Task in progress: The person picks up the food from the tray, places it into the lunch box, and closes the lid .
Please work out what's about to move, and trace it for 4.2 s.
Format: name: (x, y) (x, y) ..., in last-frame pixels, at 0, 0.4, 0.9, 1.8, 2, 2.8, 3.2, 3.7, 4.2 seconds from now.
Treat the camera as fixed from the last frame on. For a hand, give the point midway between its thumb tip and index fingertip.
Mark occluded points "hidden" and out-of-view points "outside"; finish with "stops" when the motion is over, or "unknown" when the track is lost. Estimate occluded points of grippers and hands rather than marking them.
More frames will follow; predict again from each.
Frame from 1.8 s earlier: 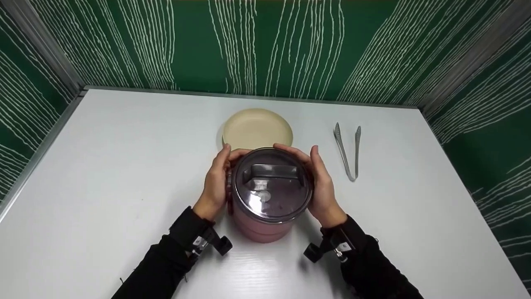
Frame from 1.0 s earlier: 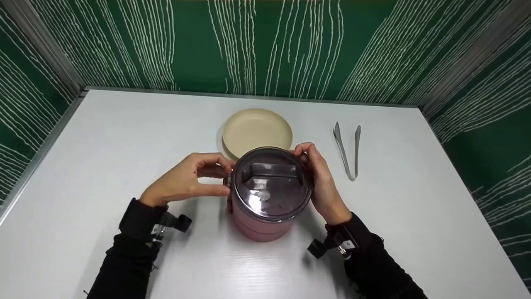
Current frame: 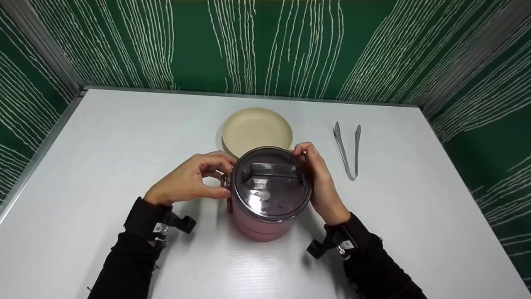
left hand: (242, 185) (243, 173) (255, 142) (255, 147) (257, 146) (259, 145) (259, 146) (257, 145) (256, 143)
right hand: (313, 150) (312, 151) (310, 150) (307, 150) (311, 149) (317, 189) (319, 188) (318, 192) (321, 179)

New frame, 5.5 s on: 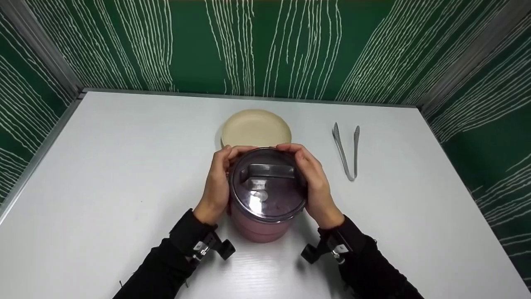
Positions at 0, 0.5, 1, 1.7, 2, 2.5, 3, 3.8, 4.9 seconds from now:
left hand: (255, 147) (255, 146) (252, 155) (237, 184) (237, 183) (233, 180) (234, 183) (236, 182) (256, 146)

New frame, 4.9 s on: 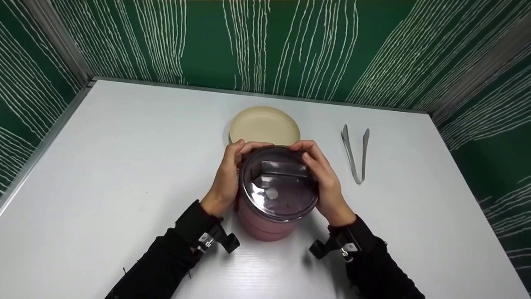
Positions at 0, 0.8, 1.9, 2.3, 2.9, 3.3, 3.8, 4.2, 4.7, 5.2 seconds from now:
left hand: (268, 143) (266, 163) (250, 182) (250, 182) (251, 182) (261, 173) (260, 174) (262, 161) (265, 135) (266, 137)
right hand: (308, 151) (327, 190) (333, 190) (333, 192) (332, 192) (323, 179) (324, 178) (323, 173) (312, 145) (310, 146)

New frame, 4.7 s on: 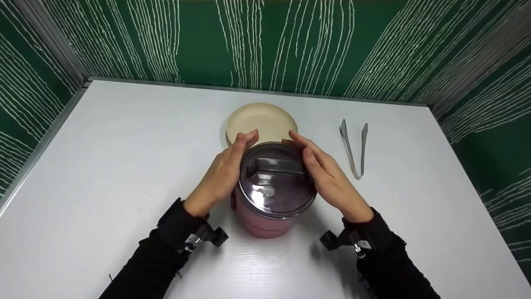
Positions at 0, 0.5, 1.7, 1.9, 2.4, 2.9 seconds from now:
left hand: (260, 132) (261, 134) (263, 145) (264, 144) (266, 144) (270, 144)

